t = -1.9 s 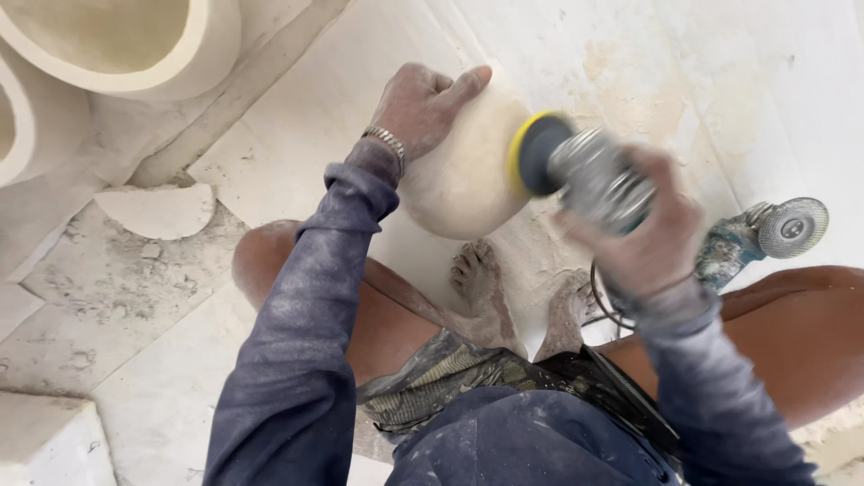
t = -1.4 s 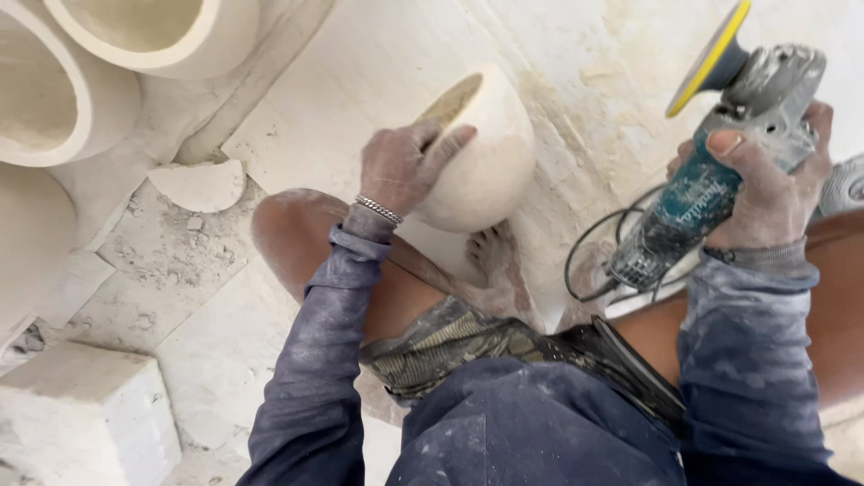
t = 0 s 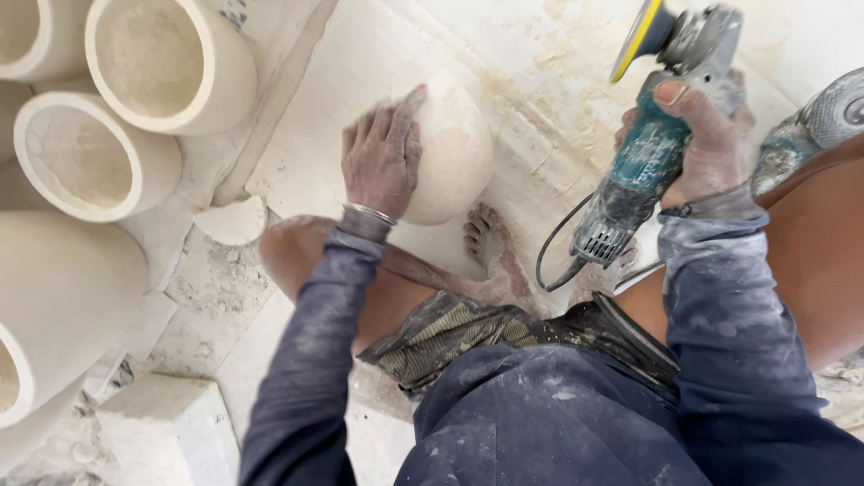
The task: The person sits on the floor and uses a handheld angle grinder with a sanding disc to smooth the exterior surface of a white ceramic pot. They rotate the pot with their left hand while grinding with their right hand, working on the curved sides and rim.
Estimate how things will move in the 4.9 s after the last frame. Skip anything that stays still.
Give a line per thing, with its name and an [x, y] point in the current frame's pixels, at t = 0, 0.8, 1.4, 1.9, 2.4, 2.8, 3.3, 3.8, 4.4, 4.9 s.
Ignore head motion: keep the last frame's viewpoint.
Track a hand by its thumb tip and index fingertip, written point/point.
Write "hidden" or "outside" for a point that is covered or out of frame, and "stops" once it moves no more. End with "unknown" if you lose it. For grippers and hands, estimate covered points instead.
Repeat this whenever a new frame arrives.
small white ceramic pot: [443, 151] [381, 153] [382, 144] [433, 140] [422, 141] [420, 147] [424, 137] [413, 142] [419, 147] [413, 135]
teal angle grinder with yellow sanding disc: [657, 135] [509, 156] [495, 147] [607, 119] [480, 231] [538, 154] [478, 219] [535, 151] [556, 170] [462, 199]
left hand: [414, 128]/[420, 90] [313, 126]/[325, 158] [305, 104]/[329, 155] [359, 102]/[376, 149] [365, 122]/[373, 164] [359, 126]/[370, 162] [355, 123]/[365, 165] [347, 118]/[360, 154] [348, 126]/[362, 161] [345, 122]/[340, 173]
right hand: [662, 91]/[665, 87] [486, 191]/[517, 114] [464, 175]/[500, 105] [551, 127]/[633, 55] [470, 260]/[465, 193] [497, 174]/[539, 100] [464, 256]/[464, 180] [491, 182]/[533, 110] [527, 157]/[553, 116] [441, 217]/[444, 162]

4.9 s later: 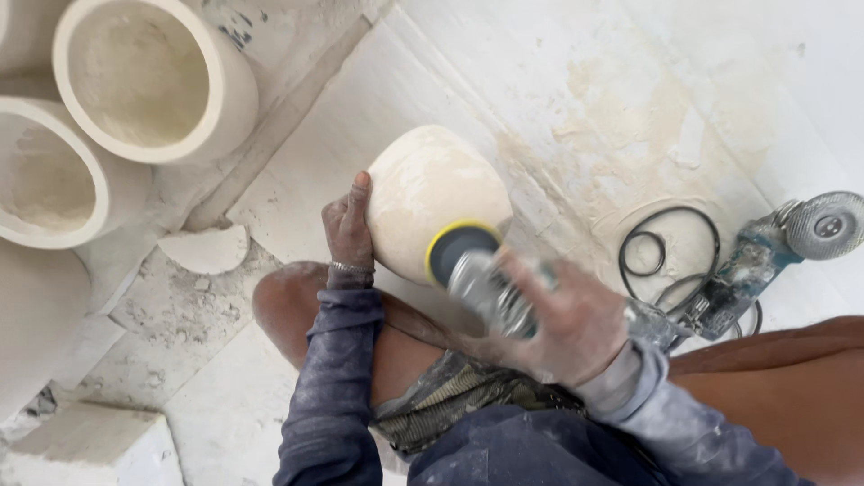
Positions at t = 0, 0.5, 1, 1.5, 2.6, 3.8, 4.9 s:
teal angle grinder with yellow sanding disc: [502, 294] [571, 238] [569, 230] [503, 292] [520, 266] [579, 233] [564, 229]
left hand: [365, 176]/[352, 226] [360, 176]/[370, 214] [354, 181]/[365, 215] [359, 185]/[371, 221] [368, 179]/[374, 218] [352, 163]/[371, 205] [360, 167]/[354, 201]
right hand: [478, 308]/[487, 255] [529, 263]/[576, 194] [527, 257]/[566, 188] [479, 326]/[493, 254] [486, 298]/[526, 223] [533, 257]/[584, 196] [532, 255]/[576, 195]

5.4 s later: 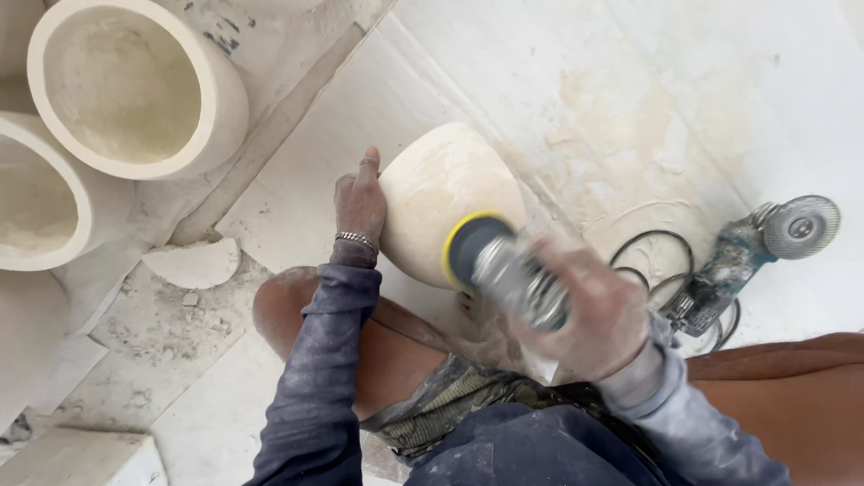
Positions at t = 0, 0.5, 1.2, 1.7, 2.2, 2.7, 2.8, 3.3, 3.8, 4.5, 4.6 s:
small white ceramic pot: [447, 200] [443, 203] [448, 214] [439, 211] [431, 212] [432, 212] [432, 215] [442, 217] [437, 217] [471, 223] [473, 227]
teal angle grinder with yellow sanding disc: [520, 281] [568, 247] [601, 246] [521, 302] [581, 266] [532, 286] [559, 268] [505, 318] [571, 258] [531, 300] [521, 318]
left hand: [372, 154]/[384, 193] [395, 141]/[383, 184] [392, 160]/[380, 205] [360, 179]/[373, 216] [358, 181]/[364, 185] [350, 190]/[362, 213] [355, 194]/[365, 213] [360, 200]/[355, 230] [364, 193]/[373, 216] [392, 219]/[408, 250] [397, 226]/[412, 255]
right hand: [510, 303]/[532, 254] [533, 280]/[582, 216] [560, 244]/[626, 194] [505, 318]/[542, 274] [536, 271]/[580, 223] [511, 311]/[546, 256] [530, 296]/[577, 234] [487, 322]/[504, 274] [539, 295]/[587, 227] [518, 314]/[546, 259] [508, 330]/[530, 277]

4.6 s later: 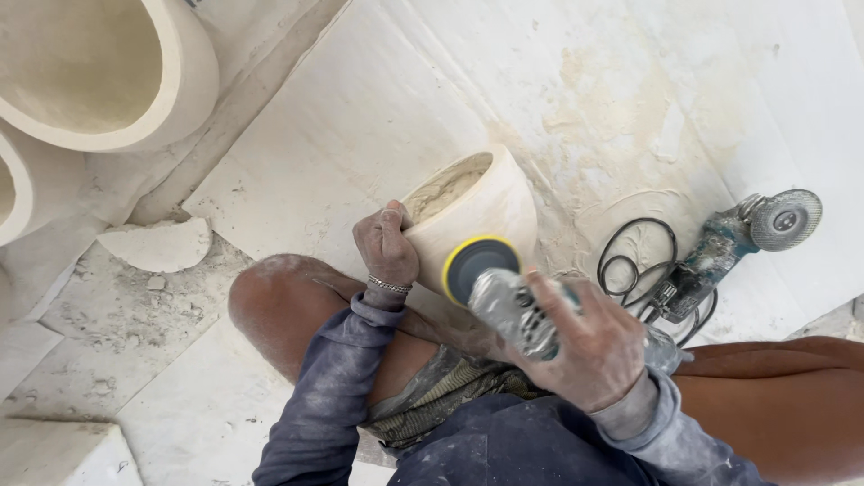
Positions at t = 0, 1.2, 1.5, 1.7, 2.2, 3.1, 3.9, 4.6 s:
small white ceramic pot: [470, 215] [467, 209] [448, 220] [446, 217] [447, 225] [454, 225] [465, 219] [461, 223]
teal angle grinder with yellow sanding disc: [520, 313] [518, 317] [594, 241] [550, 273] [594, 245] [576, 244] [515, 319] [502, 327]
left hand: [389, 211]/[404, 243] [377, 187]/[383, 221] [365, 190]/[369, 223] [364, 184]/[369, 221] [368, 195]/[378, 229] [381, 209]/[390, 241] [381, 205]/[387, 245] [373, 202]/[385, 239]
right hand: [505, 324]/[531, 271] [492, 342]/[527, 273] [560, 251]/[599, 201] [535, 294]/[572, 237] [547, 260]/[579, 205] [543, 271]/[587, 216] [495, 346]/[527, 277] [485, 351]/[502, 293]

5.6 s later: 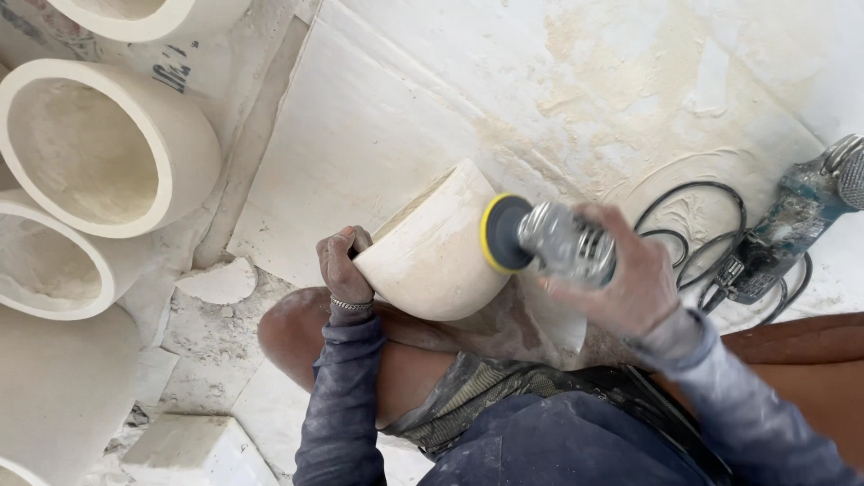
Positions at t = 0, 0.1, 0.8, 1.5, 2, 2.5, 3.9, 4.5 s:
small white ceramic pot: [432, 244] [433, 242] [422, 232] [445, 199] [452, 226] [457, 237] [461, 191] [442, 197]
teal angle grinder with yellow sanding disc: [567, 246] [574, 235] [525, 291] [516, 292] [574, 240] [581, 236] [501, 322] [487, 322]
left hand: [349, 233]/[356, 266] [344, 231]/[354, 264] [336, 213]/[347, 242] [363, 180]/[377, 202] [375, 201]/[390, 231] [383, 217]/[398, 245] [379, 172]/[386, 188] [357, 174]/[366, 191]
right hand: [544, 272]/[580, 206] [544, 265]/[583, 200] [508, 312]/[531, 254] [501, 324]/[522, 261] [536, 284]/[580, 203] [548, 273]/[586, 203] [489, 329]/[500, 283] [481, 347]/[488, 284]

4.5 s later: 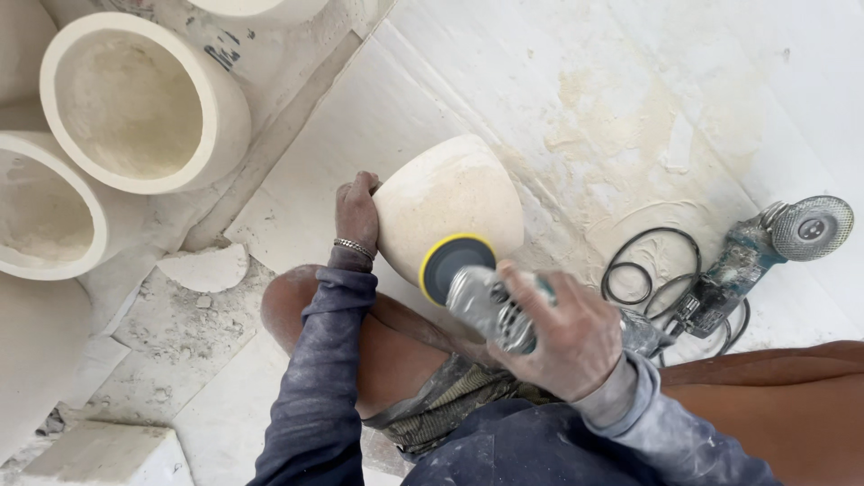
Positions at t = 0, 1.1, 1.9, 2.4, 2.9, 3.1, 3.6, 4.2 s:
small white ceramic pot: [450, 205] [433, 208] [487, 263] [505, 248] [443, 240] [425, 221] stops
teal angle grinder with yellow sanding disc: [497, 308] [581, 264] [715, 281] [696, 272] [597, 270] [553, 290] [553, 258] [539, 289]
left hand: [375, 171]/[379, 190] [352, 190]/[369, 191] [460, 268]/[439, 262] [492, 232]/[460, 258] [360, 207]/[378, 249] [346, 202]/[364, 234] [335, 217]/[337, 209] [338, 226]/[342, 214]
right hand: [486, 334]/[505, 270] [554, 240]/[576, 215] [723, 254]/[748, 223] [704, 244]/[728, 216] [557, 279]/[612, 219] [525, 315]/[567, 258] [524, 296]/[558, 228] [521, 318]/[544, 255]

